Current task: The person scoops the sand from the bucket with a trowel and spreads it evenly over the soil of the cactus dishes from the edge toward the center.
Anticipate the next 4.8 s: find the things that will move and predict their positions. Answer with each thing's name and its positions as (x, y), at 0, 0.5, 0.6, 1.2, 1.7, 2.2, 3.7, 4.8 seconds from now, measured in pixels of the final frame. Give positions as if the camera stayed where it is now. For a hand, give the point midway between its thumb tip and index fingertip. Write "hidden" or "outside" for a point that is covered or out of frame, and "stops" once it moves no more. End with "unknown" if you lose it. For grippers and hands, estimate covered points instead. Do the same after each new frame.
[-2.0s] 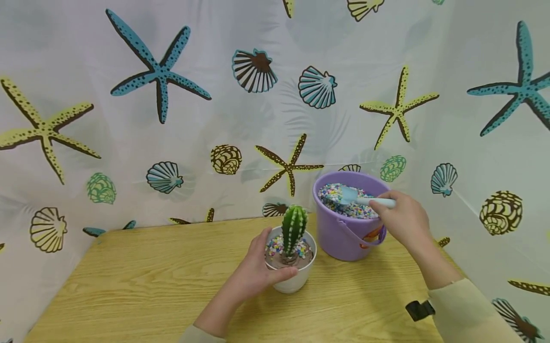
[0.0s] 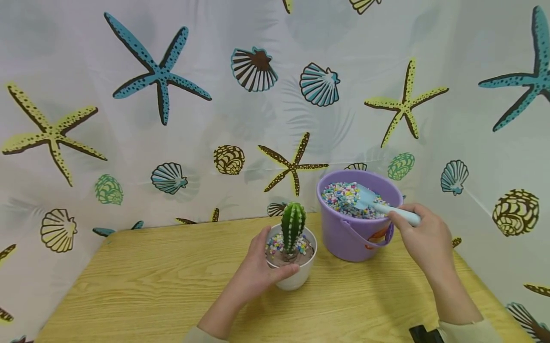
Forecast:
light blue plastic trowel: (372, 204) (373, 204) (373, 204) (369, 211) (361, 220) (355, 230) (340, 247) (335, 248)
right hand: (367, 207) (368, 208) (367, 208) (365, 213) (362, 222) (356, 230) (341, 242) (334, 243)

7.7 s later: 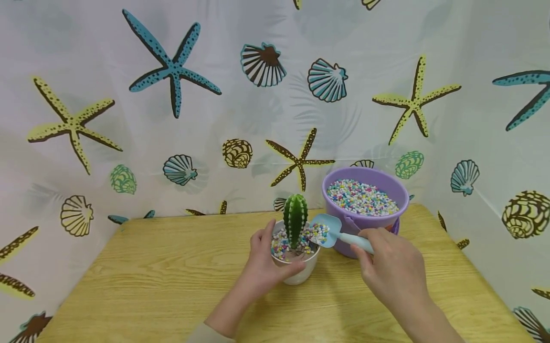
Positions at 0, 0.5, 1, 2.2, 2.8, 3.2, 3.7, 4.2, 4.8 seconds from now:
light blue plastic trowel: (337, 234) (337, 233) (337, 233) (335, 231) (333, 232) (334, 228) (334, 226) (339, 219) (371, 196)
right hand: (334, 238) (334, 237) (334, 237) (330, 236) (329, 236) (329, 233) (331, 231) (337, 225) (367, 204)

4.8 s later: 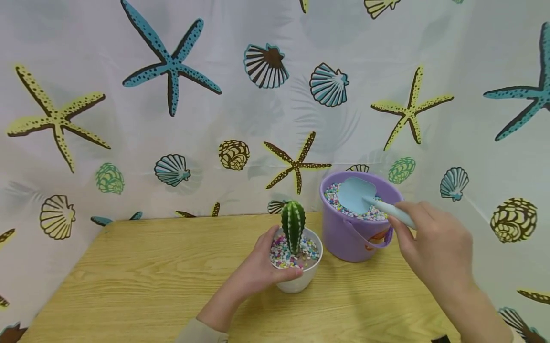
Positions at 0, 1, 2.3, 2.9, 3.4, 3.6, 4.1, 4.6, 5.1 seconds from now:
light blue plastic trowel: (372, 200) (387, 202) (388, 212) (379, 211) (377, 211) (374, 210) (365, 206) stops
right hand: (367, 208) (379, 202) (375, 204) (365, 207) (363, 208) (360, 207) (352, 203) stops

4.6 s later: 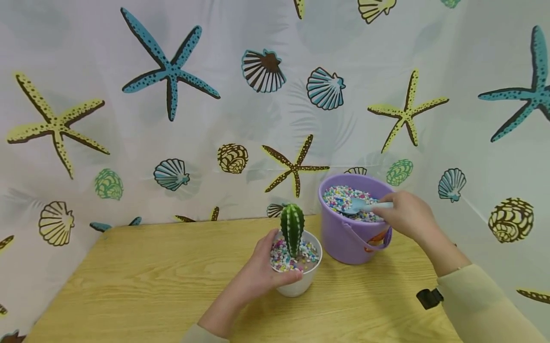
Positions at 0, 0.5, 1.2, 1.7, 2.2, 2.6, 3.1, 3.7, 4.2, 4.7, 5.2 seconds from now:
right hand: (351, 204) (351, 203) (351, 204) (351, 203) (356, 204) (358, 205) (359, 206) (361, 207) (362, 208) (362, 209) (360, 215)

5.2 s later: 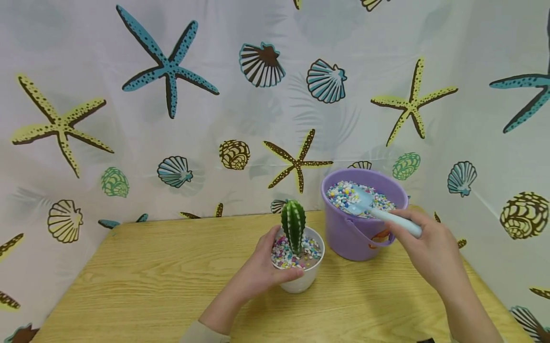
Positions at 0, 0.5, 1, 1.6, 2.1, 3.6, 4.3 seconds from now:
light blue plastic trowel: (370, 209) (364, 215) (361, 224) (354, 234) (349, 243) (343, 249) (344, 247)
right hand: (362, 211) (359, 218) (357, 226) (351, 234) (346, 238) (337, 246) (339, 245)

